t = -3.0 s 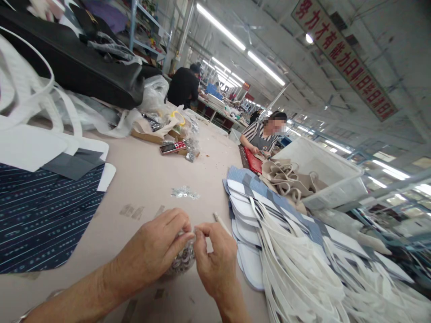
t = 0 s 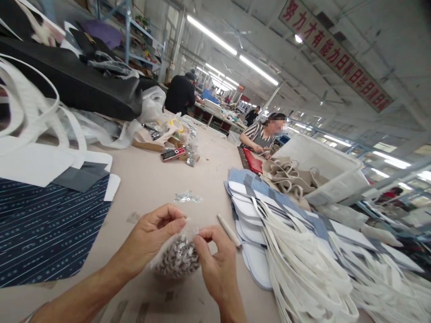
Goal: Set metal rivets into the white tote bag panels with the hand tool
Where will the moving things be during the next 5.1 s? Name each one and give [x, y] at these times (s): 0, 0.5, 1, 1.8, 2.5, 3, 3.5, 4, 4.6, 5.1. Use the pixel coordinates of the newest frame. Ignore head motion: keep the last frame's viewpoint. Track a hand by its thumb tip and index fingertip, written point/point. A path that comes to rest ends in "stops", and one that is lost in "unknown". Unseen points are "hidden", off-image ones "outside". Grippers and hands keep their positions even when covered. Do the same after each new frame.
clear plastic bag of metal rivets: [178, 257] [186, 249] [193, 250] [190, 278] [171, 293] [165, 290] [163, 284] [172, 270] [176, 270] [175, 269]
left hand: [186, 222]/[182, 221] [184, 263]/[191, 246] [179, 251]/[187, 252] [177, 286]/[187, 293] [180, 292]/[190, 261] [179, 268]/[174, 263] [150, 274]/[140, 273] [162, 242]/[159, 233] [158, 255]/[155, 253] [163, 258]/[159, 245]
right hand: [200, 237]/[196, 242] [222, 232]/[215, 237] [219, 246]/[214, 254] [201, 292]/[197, 289] outside/[201, 322] [198, 305]/[195, 303] [188, 310]/outside [182, 297]/[179, 288] [174, 301]/[176, 291] [185, 293]/[174, 299]

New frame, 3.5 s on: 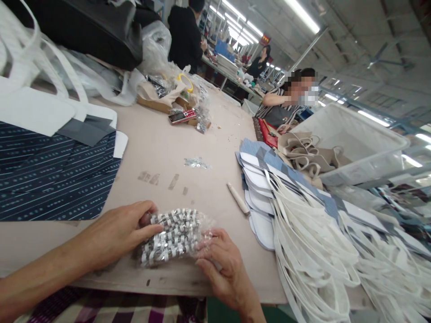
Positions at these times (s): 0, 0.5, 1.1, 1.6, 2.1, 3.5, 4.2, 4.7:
clear plastic bag of metal rivets: [174, 235] [182, 225] [185, 225] [185, 225] [185, 226] [186, 216] stops
left hand: [162, 226]/[153, 224] [171, 200]/[168, 193] [168, 211]/[166, 209] [172, 214]/[169, 202] [170, 213]/[173, 205] [180, 221]/[179, 196] [180, 223]/[183, 200] [178, 218]/[184, 203]
right hand: [197, 258]/[189, 268] [192, 247]/[189, 239] [184, 249]/[186, 241] [194, 245]/[184, 248] [201, 246]/[182, 235] [191, 231]/[187, 245] [186, 243]/[187, 218] [184, 230]/[186, 218]

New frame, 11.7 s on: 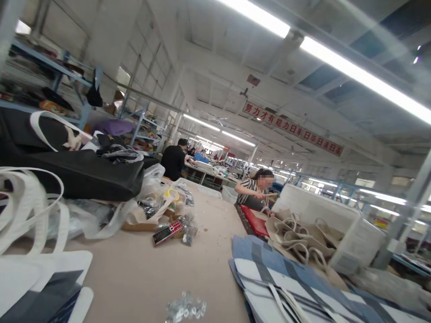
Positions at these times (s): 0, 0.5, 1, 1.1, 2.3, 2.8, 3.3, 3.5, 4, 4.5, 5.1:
clear plastic bag of metal rivets: hidden [207, 256] [209, 242] stops

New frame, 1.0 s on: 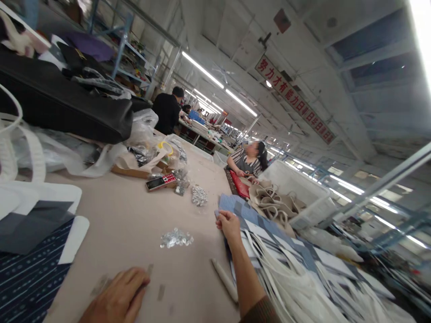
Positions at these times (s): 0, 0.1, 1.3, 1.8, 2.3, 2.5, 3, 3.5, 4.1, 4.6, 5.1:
clump of silver rivets: hidden outside outside outside [204, 311] [200, 311] outside outside [107, 317] [72, 278] [8, 304]
right hand: [215, 208]/[215, 211] [224, 224]/[222, 226] outside outside [216, 318]/[201, 295] outside/[195, 314] [204, 320]/[194, 305] outside/[151, 322] [107, 320]/[111, 313] [128, 221]/[126, 220] [123, 209]/[119, 204]

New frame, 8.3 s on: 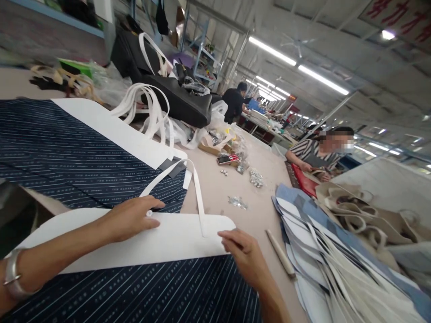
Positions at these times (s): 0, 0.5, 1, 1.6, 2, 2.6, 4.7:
clump of silver rivets: [150, 214] [165, 221] [195, 210] [198, 213] [198, 212] [198, 214] hidden
navy and white tote panel with strap: [131, 274] [172, 243] stops
left hand: [161, 218]/[166, 208] [185, 200]/[189, 200] [197, 196]/[207, 192] [201, 206]/[209, 197] [200, 210]/[209, 198] [200, 211]/[208, 199] unknown
right hand: [224, 239]/[218, 237] [190, 247]/[192, 248] [203, 241]/[198, 243] stops

